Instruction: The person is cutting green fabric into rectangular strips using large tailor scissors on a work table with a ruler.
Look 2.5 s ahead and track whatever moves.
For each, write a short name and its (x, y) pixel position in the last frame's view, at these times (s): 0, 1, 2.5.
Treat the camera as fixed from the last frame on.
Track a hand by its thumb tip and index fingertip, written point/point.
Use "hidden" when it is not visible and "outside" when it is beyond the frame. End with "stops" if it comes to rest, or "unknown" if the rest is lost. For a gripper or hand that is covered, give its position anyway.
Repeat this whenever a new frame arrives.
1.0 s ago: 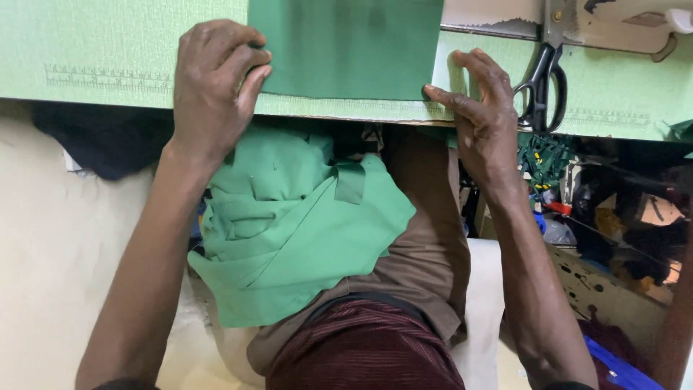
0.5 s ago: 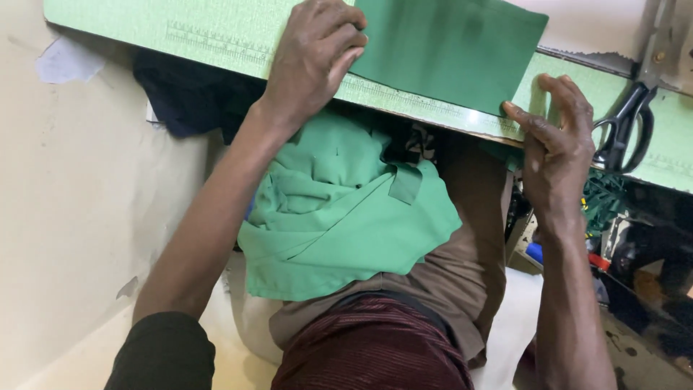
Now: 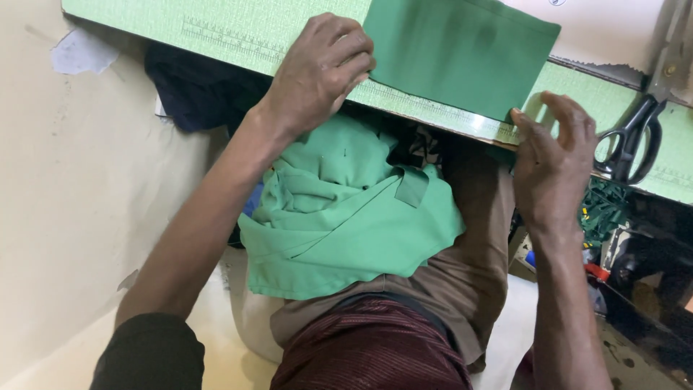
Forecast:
rectangular green fabric piece: (459, 54) (473, 63) (467, 58)
large black-handled tailor scissors: (650, 102) (626, 136) (410, 177)
left hand: (369, 72)/(368, 63) (397, 105)/(400, 104) (403, 109)/(401, 106)
right hand: (521, 122)/(518, 117) (577, 185)/(596, 184) (401, 235)/(413, 253)

